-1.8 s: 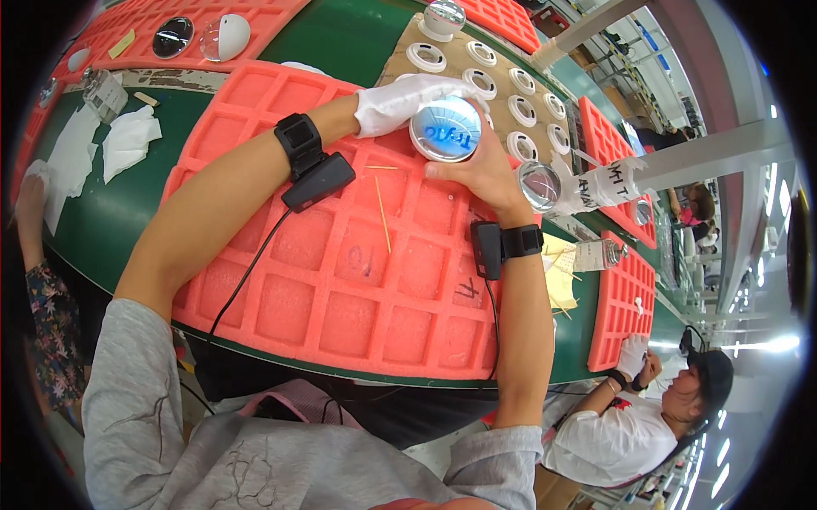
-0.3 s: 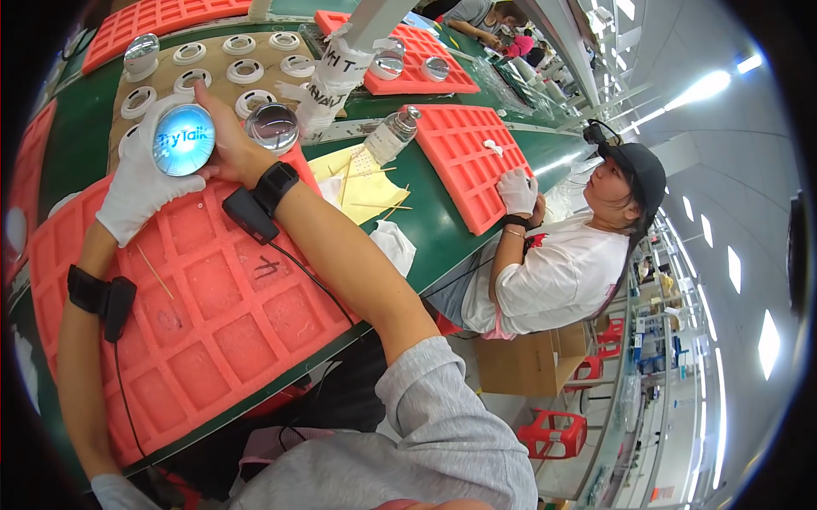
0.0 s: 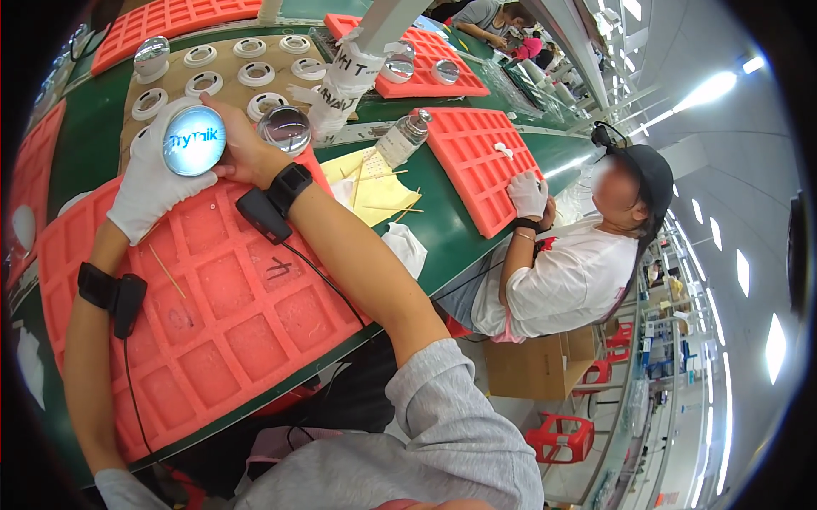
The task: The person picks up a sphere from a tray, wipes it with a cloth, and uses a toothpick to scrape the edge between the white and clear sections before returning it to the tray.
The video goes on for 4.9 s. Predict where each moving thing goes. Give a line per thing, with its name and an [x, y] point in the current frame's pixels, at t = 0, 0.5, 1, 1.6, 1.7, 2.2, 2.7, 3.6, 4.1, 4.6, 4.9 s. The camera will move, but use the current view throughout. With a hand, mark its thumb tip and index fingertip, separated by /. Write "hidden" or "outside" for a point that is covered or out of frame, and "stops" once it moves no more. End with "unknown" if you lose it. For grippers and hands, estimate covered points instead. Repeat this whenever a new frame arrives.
white and clear sphere: [194, 140] [188, 138] [158, 150] [133, 171] [135, 171] [135, 170] [139, 169] [139, 171] [138, 170] [138, 174] [148, 164]
left hand: [207, 172]/[200, 107] [207, 169]/[192, 107] [171, 182]/[154, 120] [144, 210]/[122, 140] [145, 211]/[123, 140] [148, 210]/[127, 140] stops
right hand: [209, 83]/[190, 126] [202, 94]/[186, 130] [171, 111]/[151, 134] [146, 132]/[125, 156] [146, 134]/[126, 157] [146, 130]/[126, 156] [150, 124]/[131, 157] stops

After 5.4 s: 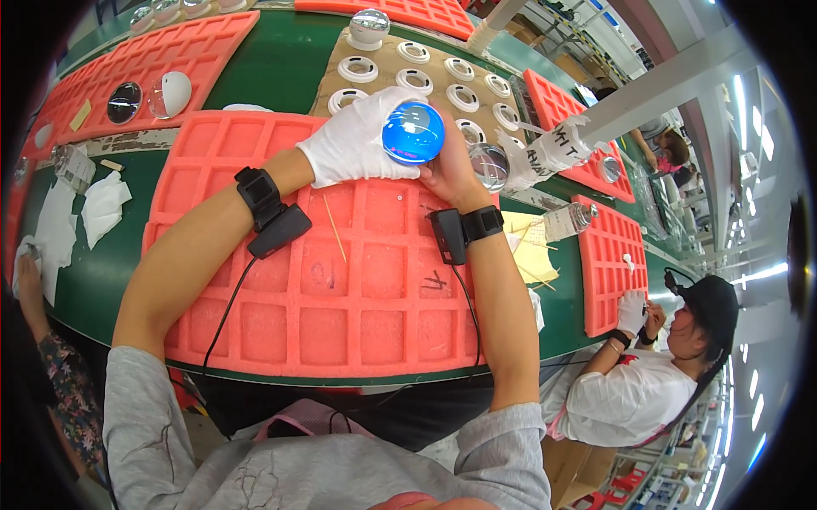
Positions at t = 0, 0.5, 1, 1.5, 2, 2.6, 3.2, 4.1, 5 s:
white and clear sphere: [412, 133] [392, 116] [364, 134] [224, 93] [206, 97] [298, 84] [315, 86] [222, 140] [232, 128]
white wiping cloth: [536, 309] [536, 309] [536, 309] [536, 309] [536, 309] [536, 309] [536, 309] [564, 193] [597, 216]
wooden toothpick: [334, 229] [334, 229] [334, 229] [334, 229] [334, 229] [339, 248] [542, 297] hidden hidden
left hand: [415, 172]/[424, 102] [397, 153]/[401, 82] [361, 165]/[357, 102] [232, 83]/[250, 67] [192, 78]/[226, 62] [292, 69]/[308, 63] [318, 77]/[328, 70] [224, 121]/[248, 118] [253, 147]/[243, 105]
right hand: [433, 103]/[412, 120] [414, 84]/[388, 99] [393, 91]/[361, 121] [339, 133]/[306, 158] [288, 192]/[277, 207] [295, 325]/[271, 312] [524, 334]/[533, 325] [612, 254]/[607, 251] [597, 298]/[600, 284]

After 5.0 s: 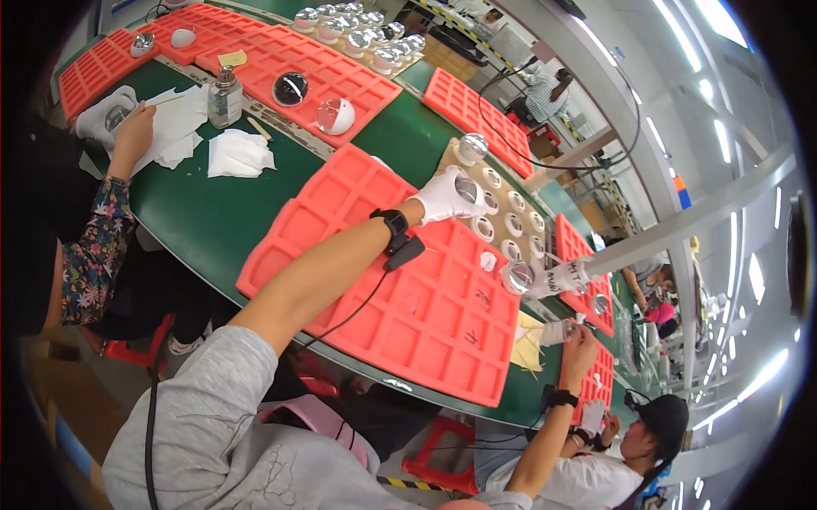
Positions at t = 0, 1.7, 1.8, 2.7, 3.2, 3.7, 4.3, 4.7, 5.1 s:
white and clear sphere: [466, 191] [444, 272] [445, 271] [439, 271] [437, 281] [427, 281] [424, 283] stops
left hand: [479, 206]/[470, 184] [434, 287]/[450, 270] [435, 287]/[450, 269] [436, 288]/[439, 271] [429, 294]/[437, 268] [415, 294]/[433, 272] [411, 298]/[423, 273] [410, 296]/[418, 271] [408, 296]/[416, 273]
right hand: [576, 331]/[578, 326] [560, 307]/[566, 305] [558, 305]/[566, 304] [562, 317]/[565, 312] [562, 321]/[565, 314] [557, 319]/[561, 312] stops

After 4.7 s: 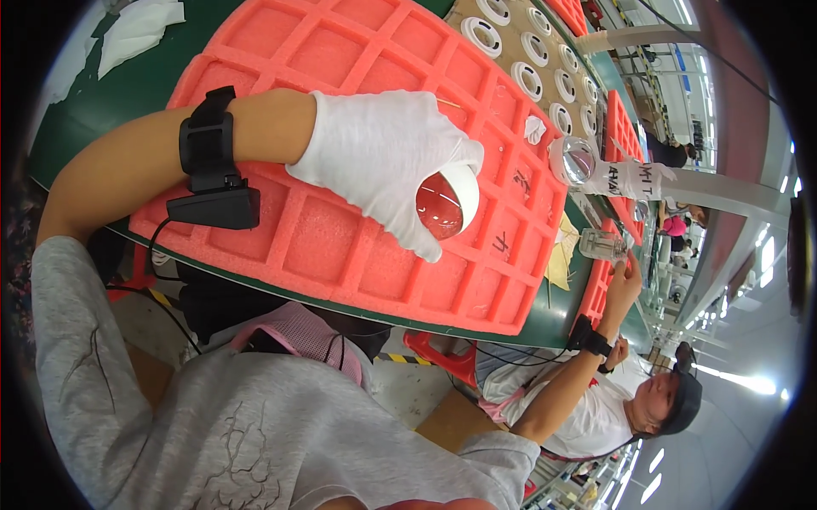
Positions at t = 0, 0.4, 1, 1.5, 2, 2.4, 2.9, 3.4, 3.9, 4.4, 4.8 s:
white and clear sphere: [447, 200] [441, 203] [442, 203] [434, 208] [436, 198] [415, 191] [431, 193] [433, 193] [434, 183] [438, 181] [427, 179]
white wiping cloth: [628, 245] [624, 244] [626, 248] [625, 262] [512, 181] [426, 184] [435, 181] [450, 212] [437, 190] [459, 201] [436, 190]
wooden toothpick: hidden hidden hidden hidden hidden [472, 247] [464, 253] [464, 276] [456, 238] [477, 257] [464, 240]
left hand: [415, 239]/[440, 176] [411, 238]/[433, 178] [419, 249]/[443, 175] [403, 240]/[450, 172] [397, 237]/[444, 179] [388, 209]/[419, 159] [395, 212]/[429, 169] [389, 215]/[434, 170] [411, 220]/[435, 186] [412, 207]/[425, 183] [399, 209]/[423, 183]
right hand: [621, 261]/[628, 249] [621, 260]/[628, 249] [619, 262]/[626, 250] [634, 268]/[631, 268] [546, 187]/[562, 119] [459, 221]/[449, 177] [452, 232]/[453, 171] [452, 256]/[463, 194] [473, 231]/[440, 164] [487, 250]/[462, 194] [477, 233]/[442, 178]

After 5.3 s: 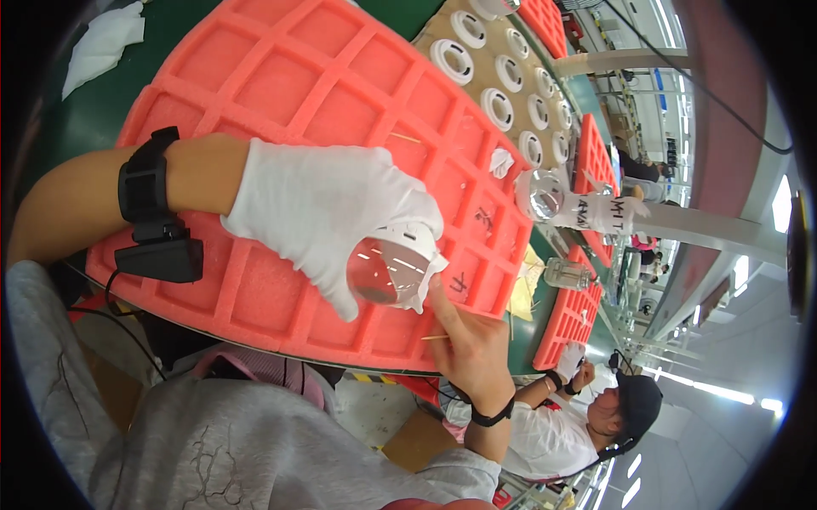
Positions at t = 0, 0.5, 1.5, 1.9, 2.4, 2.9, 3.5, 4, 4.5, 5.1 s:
white and clear sphere: [392, 263] [394, 258] [380, 248] [366, 249] [375, 257] [387, 252] [379, 265] [396, 258] [403, 261] [419, 244]
white wiping cloth: [428, 278] [425, 265] [415, 261] [382, 259] [413, 281] [386, 260] [413, 283] [419, 260] [434, 246] [426, 246]
wooden toothpick: [435, 337] [440, 315] [435, 300] [408, 302] [430, 313] [432, 300] [435, 337] [434, 341] [407, 341] [419, 323]
left hand: [349, 300]/[428, 266] [374, 290]/[395, 256] [355, 269]/[365, 244] [345, 267]/[350, 243] [346, 269]/[374, 246] [348, 289]/[406, 249] [344, 301]/[414, 258] [371, 301]/[439, 246] [378, 273]/[424, 228] [404, 252]/[434, 219]
right hand: [445, 328]/[431, 276] [442, 310]/[425, 255] [439, 297]/[408, 250] [425, 297]/[373, 255] [432, 307]/[403, 262] [446, 298]/[395, 242] [438, 328]/[420, 275] [437, 312]/[431, 248] [429, 309]/[450, 250] [425, 301]/[449, 237]

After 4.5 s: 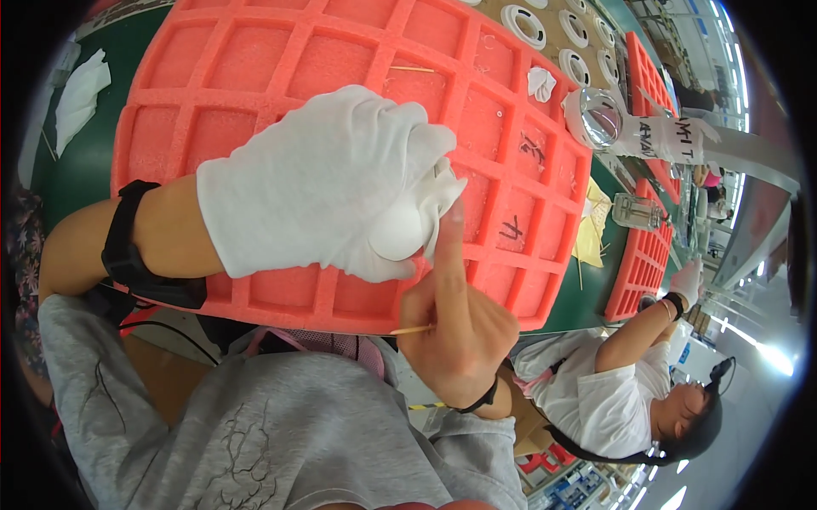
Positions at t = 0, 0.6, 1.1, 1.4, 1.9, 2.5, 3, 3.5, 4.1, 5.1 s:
white and clear sphere: [406, 223] [430, 197] [442, 189] [456, 188] [440, 196] [475, 199] [470, 177] [493, 173] [493, 173] [514, 211]
white wiping cloth: [440, 199] [435, 199] [452, 189] [451, 219] [445, 200] [469, 204] [467, 182] [491, 178] [487, 176] [512, 213]
wooden toothpick: [411, 330] [429, 304] [461, 290] [488, 313] [534, 350] [503, 216] [489, 182] [511, 179] [502, 198] hidden
left hand: [380, 241]/[426, 175] [412, 210]/[443, 161] [425, 203]/[455, 166] [438, 207]/[456, 171] [426, 231]/[481, 176] [463, 263]/[528, 163] [466, 270]/[517, 147] [485, 277]/[536, 157] [482, 272]/[529, 153] [518, 239]/[522, 200]
right hand: [449, 282]/[456, 202] [446, 270]/[460, 183] [470, 272]/[471, 184] [469, 298]/[458, 217] [493, 312]/[513, 232] [513, 223]/[533, 209] [505, 193]/[521, 185] [520, 191]/[546, 187] [515, 200]/[540, 201] [598, 234]/[611, 219]

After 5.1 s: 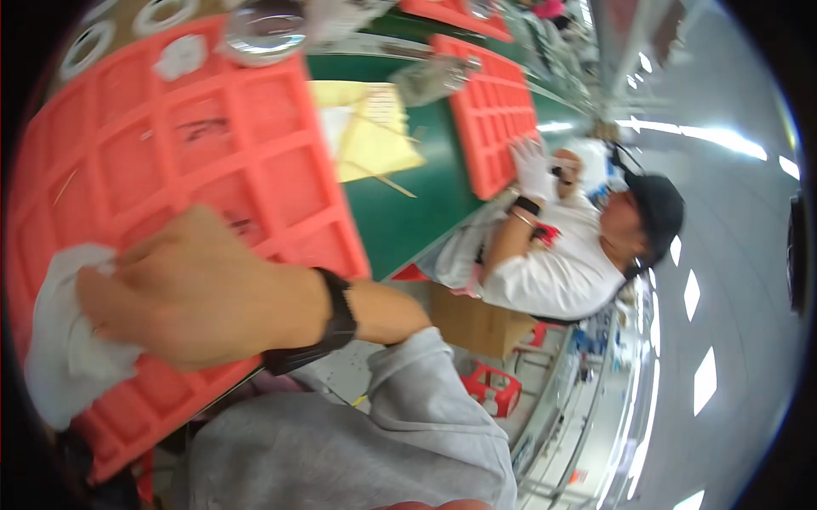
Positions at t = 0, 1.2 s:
white and clear sphere: [100, 329] [49, 377]
white wiping cloth: [97, 337] [50, 379]
left hand: [124, 345]/[115, 289] [74, 416]/[41, 342]
right hand: [124, 311]/[115, 280] [69, 383]/[65, 387]

